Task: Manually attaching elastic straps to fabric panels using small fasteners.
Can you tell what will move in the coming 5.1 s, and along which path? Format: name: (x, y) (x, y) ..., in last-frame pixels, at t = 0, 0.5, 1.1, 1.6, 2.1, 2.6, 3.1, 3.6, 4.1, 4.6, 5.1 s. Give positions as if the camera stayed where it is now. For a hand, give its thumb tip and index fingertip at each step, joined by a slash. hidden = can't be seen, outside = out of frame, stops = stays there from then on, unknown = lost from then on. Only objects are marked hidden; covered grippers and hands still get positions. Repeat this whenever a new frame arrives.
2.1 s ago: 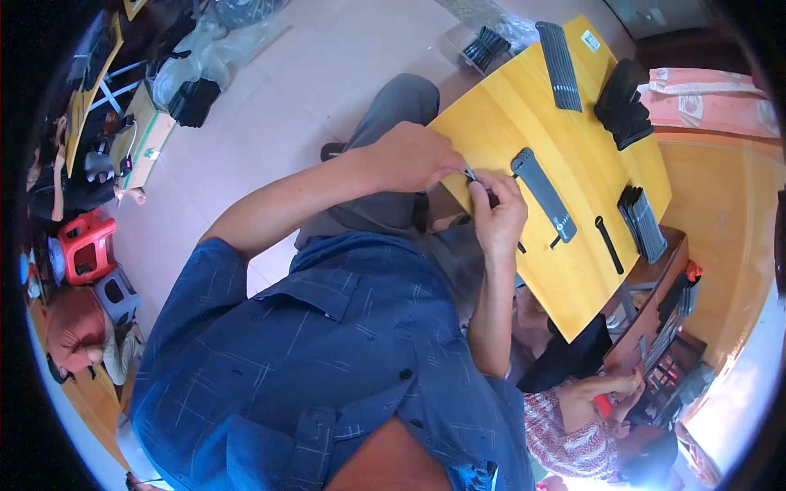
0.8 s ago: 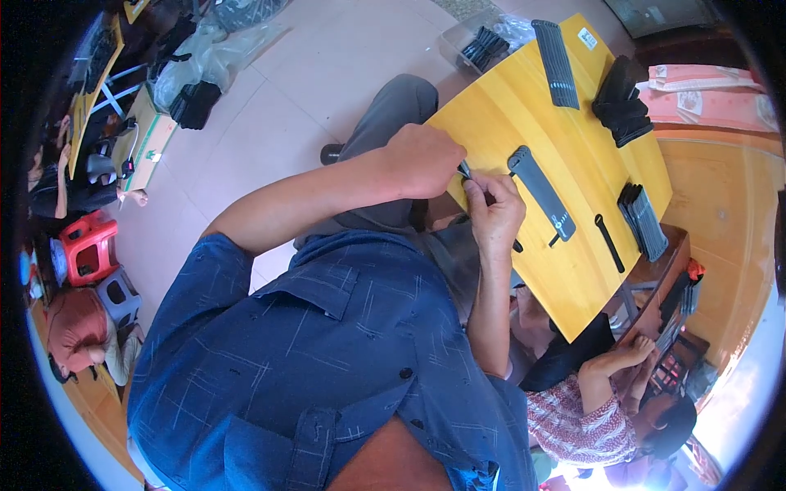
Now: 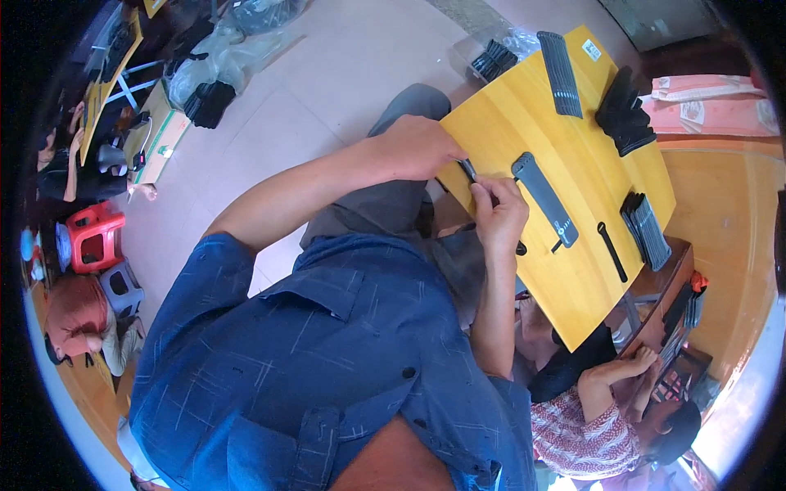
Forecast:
yellow-handled screwdriver: hidden hidden hidden (461, 138) (475, 168) (488, 179) (438, 171) (389, 165) (405, 187) (465, 147) (456, 143)
grey strap with white logo: (472, 173) (471, 171) (524, 236) (470, 164) (469, 208) (480, 238) (512, 214) (464, 173) (472, 202) (488, 206) (468, 183)
black strap with loop: hidden hidden hidden hidden hidden hidden (572, 245) (595, 275) (587, 266) (597, 280) (597, 280)
left hand: (446, 158)/(461, 157) (447, 147)/(461, 155) (443, 151)/(460, 155) (454, 144)/(444, 143) (478, 187)/(456, 198) (494, 197)/(476, 211) (476, 172)/(459, 193) (404, 102)/(396, 130) (438, 137)/(431, 157) (474, 161)/(460, 184) (463, 154)/(451, 176)
right hand: (477, 187)/(479, 182) (476, 182)/(480, 177) (470, 162)/(475, 163) (477, 161)/(478, 161) (479, 187)/(476, 187) (486, 208)/(494, 208) (611, 266)/(598, 262) (616, 307)/(604, 311) (594, 279)/(607, 283) (515, 227)/(531, 212) (476, 198)/(479, 188)

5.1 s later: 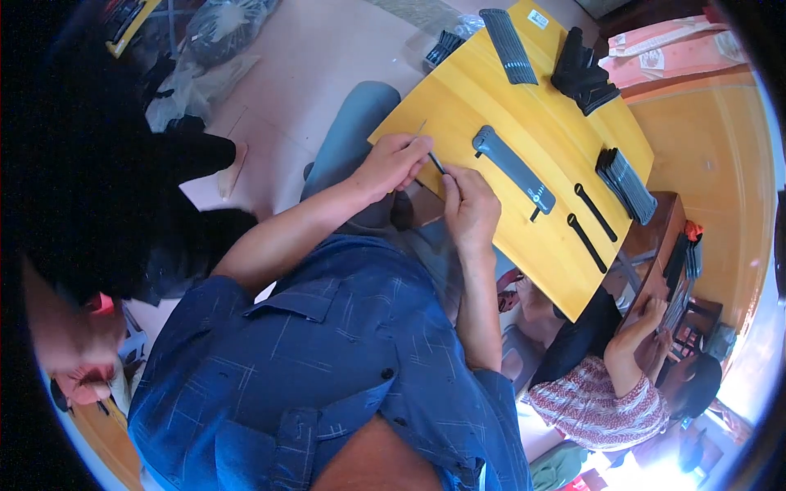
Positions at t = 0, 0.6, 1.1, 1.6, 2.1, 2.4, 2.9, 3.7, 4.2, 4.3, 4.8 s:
yellow-handled screwdriver: (420, 129) (418, 150) (438, 165) (443, 165) (446, 166) (446, 165) (449, 168) (442, 168) stops
left hand: (428, 138)/(421, 161) (407, 158)/(420, 143) (416, 176)/(432, 164) (422, 173)/(436, 164) (427, 172)/(440, 164) (427, 171)/(441, 163) (426, 173)/(439, 169) (432, 165)/(436, 155) (430, 170)/(436, 147) stops

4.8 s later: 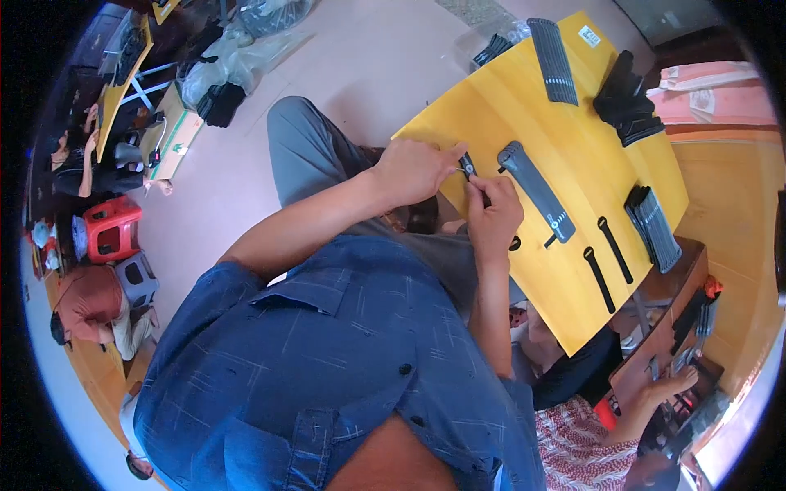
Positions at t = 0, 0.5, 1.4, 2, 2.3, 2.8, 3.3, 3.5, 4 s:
yellow-handled screwdriver: (458, 171) hidden hidden hidden (453, 157) (449, 173) (440, 175) hidden hidden
grey strap with white logo: (472, 174) (475, 167) (471, 160) (473, 157) (465, 177) (447, 226) (447, 230) (452, 189) (477, 225)
black strap with loop: hidden hidden hidden hidden hidden hidden hidden (481, 189) (587, 280)
left hand: (451, 171)/(461, 147) (449, 156)/(460, 145) (452, 151)/(462, 150) (450, 154)/(447, 149) (462, 177)/(440, 182) (453, 194)/(438, 210) (449, 193)/(430, 213) (439, 185)/(423, 205) (385, 187)/(371, 203)
right hand: (471, 186)/(474, 182) (477, 184)/(480, 181) (468, 160)/(474, 157) (480, 154)/(484, 154) (464, 168)/(466, 170) (472, 191)/(469, 190) (447, 204)/(459, 205) (491, 188)/(491, 199) (637, 314)/(626, 313)

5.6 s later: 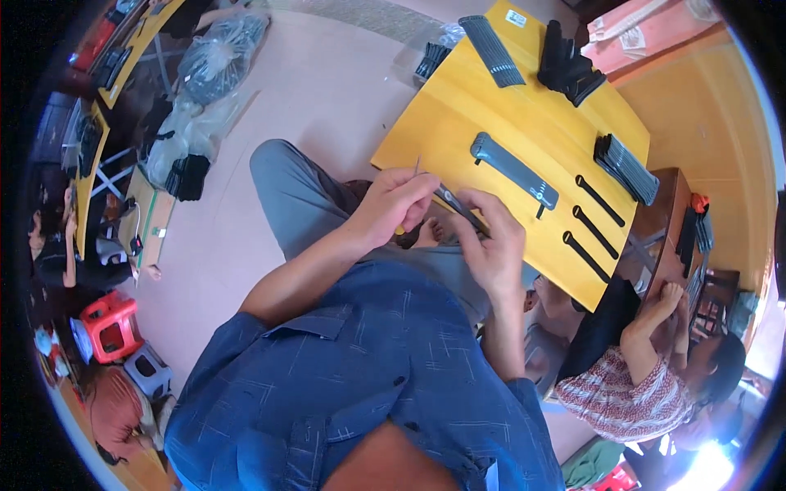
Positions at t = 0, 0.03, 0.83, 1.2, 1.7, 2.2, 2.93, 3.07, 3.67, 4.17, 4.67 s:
yellow-handled screwdriver: (400, 228) (399, 229) (421, 179) (428, 186) (432, 188) (431, 189) (433, 187) hidden hidden hidden hidden
grey strap with white logo: (461, 209) (450, 202) (439, 184) (434, 183) stops
left hand: (429, 179)/(418, 206) (430, 178)/(419, 204) (409, 188)/(416, 173) (411, 201)/(415, 188) (414, 201)/(425, 187) (415, 199)/(428, 187) (419, 197)/(421, 193) (418, 192)/(420, 190) (420, 192)/(428, 174) (410, 186)/(425, 173) (406, 183)/(421, 169)
right hand: (467, 215)/(475, 195) (452, 213)/(460, 191) (447, 190)/(450, 183) (448, 193)/(447, 185) stops

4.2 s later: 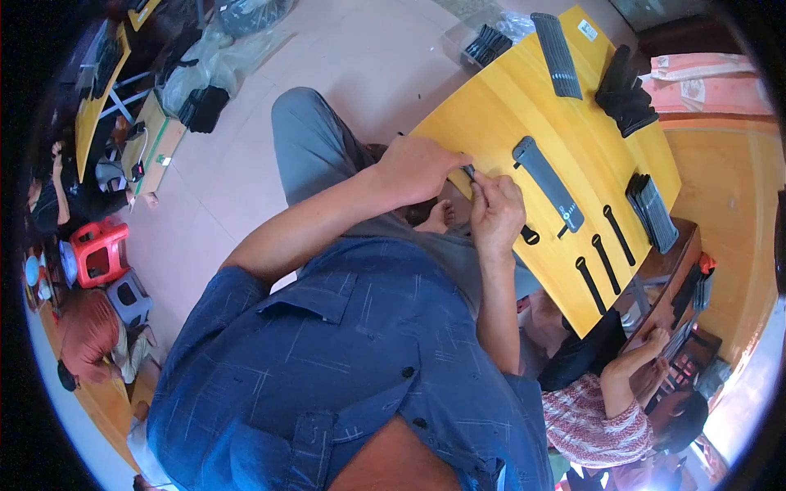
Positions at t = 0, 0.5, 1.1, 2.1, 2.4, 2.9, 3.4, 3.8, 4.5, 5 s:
yellow-handled screwdriver: hidden hidden hidden hidden hidden hidden hidden hidden (488, 213) (401, 161)
grey strap with white logo: (473, 174) (471, 169) (473, 170) (471, 158) (470, 157) (466, 159) (468, 194) (469, 229) (461, 259) (504, 228)
left hand: (445, 169)/(462, 160) (442, 165)/(460, 154) (443, 152)/(462, 152) (448, 145)/(470, 153) (448, 149)/(468, 155) (447, 153)/(455, 153) (454, 164)/(439, 163) (472, 176)/(452, 188) (484, 208)/(457, 215) (504, 216)/(479, 235)
right hand: (476, 186)/(479, 177) (479, 185)/(480, 174) (480, 184)/(481, 174) (476, 160)/(480, 161) (477, 157)/(480, 161) (475, 155)/(476, 160) (473, 158)/(474, 163) (469, 175)/(465, 179) (476, 219)/(483, 216) (530, 227)/(519, 237)

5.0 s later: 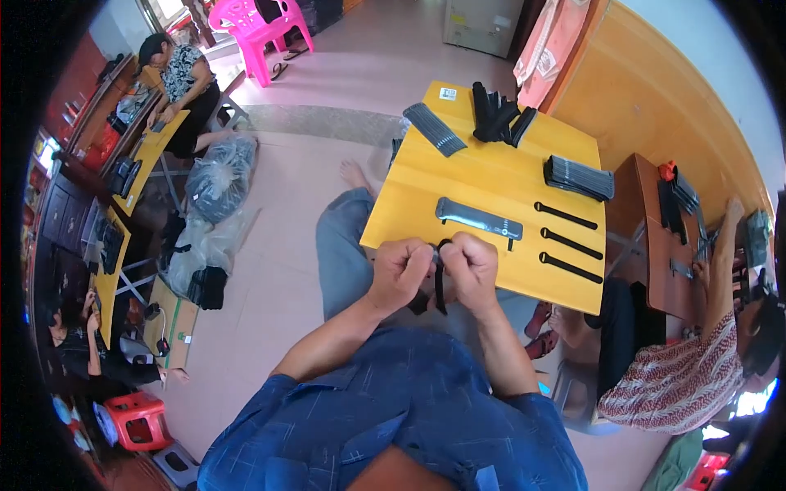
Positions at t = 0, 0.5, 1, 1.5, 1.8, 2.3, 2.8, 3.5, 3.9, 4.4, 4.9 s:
yellow-handled screwdriver: (347, 247) (296, 248) (317, 254) (326, 254) (362, 229) (412, 196) (449, 173) (435, 157) stops
grey strap with white logo: (436, 258) (295, 224) (342, 232) (346, 231) (367, 231) (480, 260) (529, 272) (486, 265) (476, 258) (479, 237) (479, 235)
black strap with loop: (441, 276) (576, 256) (562, 286) (569, 290) (565, 285) (572, 282) stops
left hand: (426, 248)/(423, 273) (258, 213)/(272, 230) (283, 212)/(297, 231) (295, 208)/(308, 228) (349, 212)/(352, 236) (455, 219)/(447, 238) (442, 176)/(447, 169) (453, 261)/(455, 263) (434, 244)/(439, 247) (436, 222)/(434, 231) (435, 221)/(429, 226)
right hand: (453, 246)/(454, 259) (612, 257)/(602, 261) (603, 295)/(592, 303) (604, 298)/(599, 307) (591, 288)/(603, 285) (471, 278)/(458, 273) (517, 281)/(513, 273) (513, 265)/(513, 261) (519, 266)/(515, 265) (525, 247)/(523, 255) (527, 245)/(524, 254)

